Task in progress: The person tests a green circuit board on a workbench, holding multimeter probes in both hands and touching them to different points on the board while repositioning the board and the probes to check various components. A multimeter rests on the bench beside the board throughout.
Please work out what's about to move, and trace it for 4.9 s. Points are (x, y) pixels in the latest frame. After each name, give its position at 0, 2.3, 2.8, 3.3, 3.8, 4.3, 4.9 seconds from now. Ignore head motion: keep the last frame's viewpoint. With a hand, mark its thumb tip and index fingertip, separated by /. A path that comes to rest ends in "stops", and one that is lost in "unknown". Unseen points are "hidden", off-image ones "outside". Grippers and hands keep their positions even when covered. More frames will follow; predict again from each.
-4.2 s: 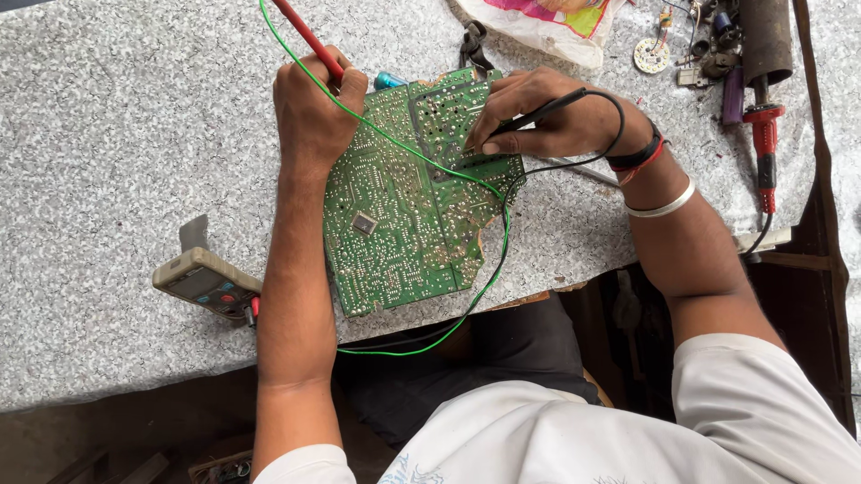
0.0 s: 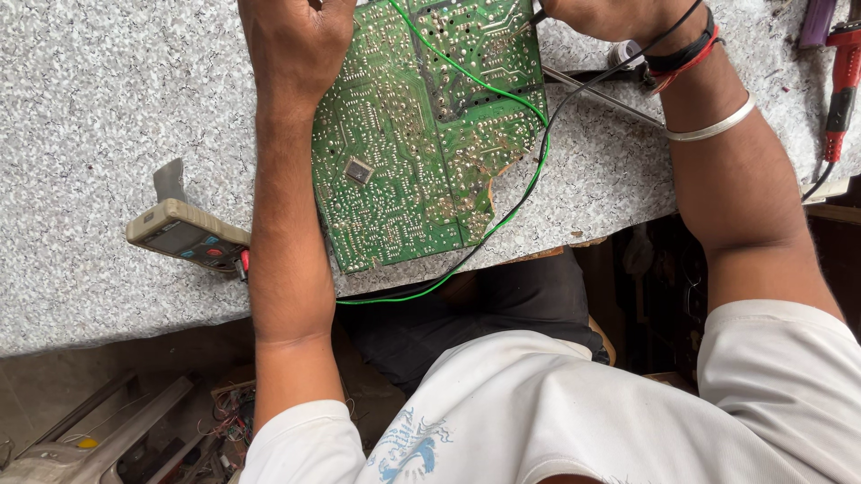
green circuit board: (417, 134) (416, 134) (417, 134) (416, 131) (413, 134) (405, 138) (400, 142)
left hand: outside/(323, 16) outside/(324, 1) outside/(325, 3) outside/(325, 6) outside outside/(324, 12) outside/(317, 6)

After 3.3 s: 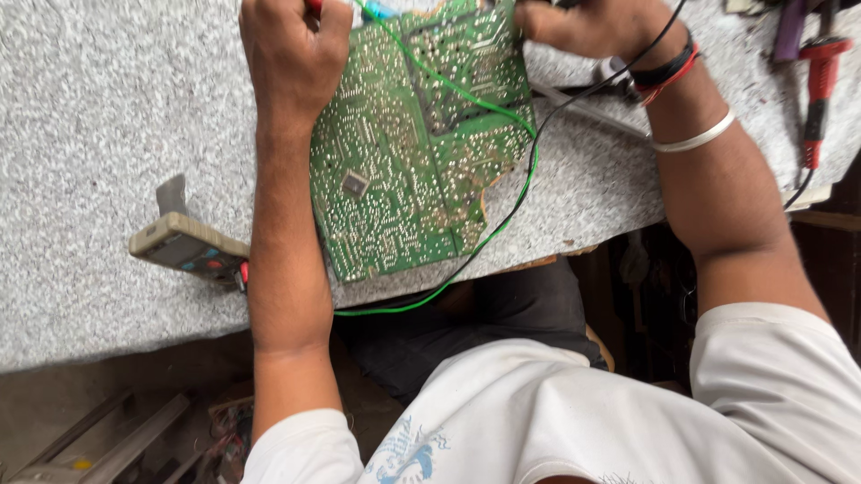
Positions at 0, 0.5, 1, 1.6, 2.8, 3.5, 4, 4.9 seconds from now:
red multimeter probe with green lead: (313, 5) outside outside outside outside outside outside outside
green circuit board: (410, 145) (408, 148) (400, 152) (395, 156) (383, 157) (389, 157) (396, 152) (411, 151)
left hand: outside/(321, 28) outside/(336, 11) (324, 6)/(321, 34) (314, 12)/(314, 29) (303, 12)/(306, 25) (309, 10)/(307, 30) (319, 7)/(314, 32) (340, 2)/(333, 20)

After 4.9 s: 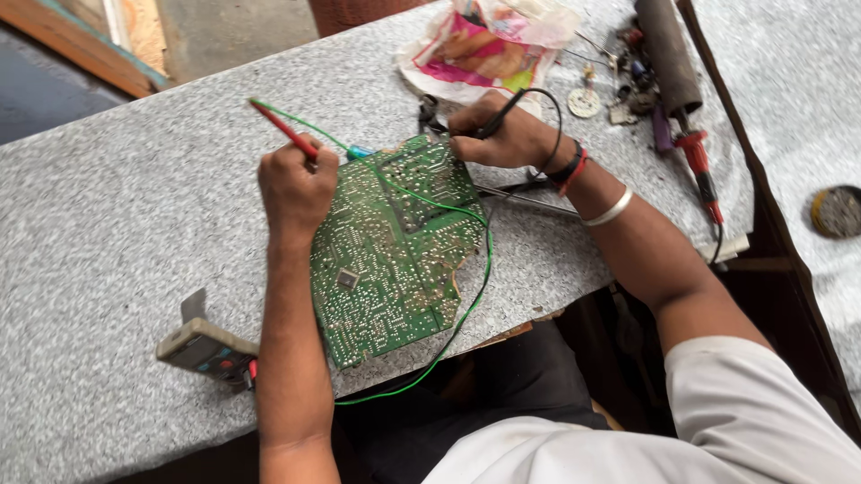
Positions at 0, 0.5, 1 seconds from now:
left hand: (328, 147)/(324, 159) (322, 122)/(326, 119) (352, 142)/(344, 116)

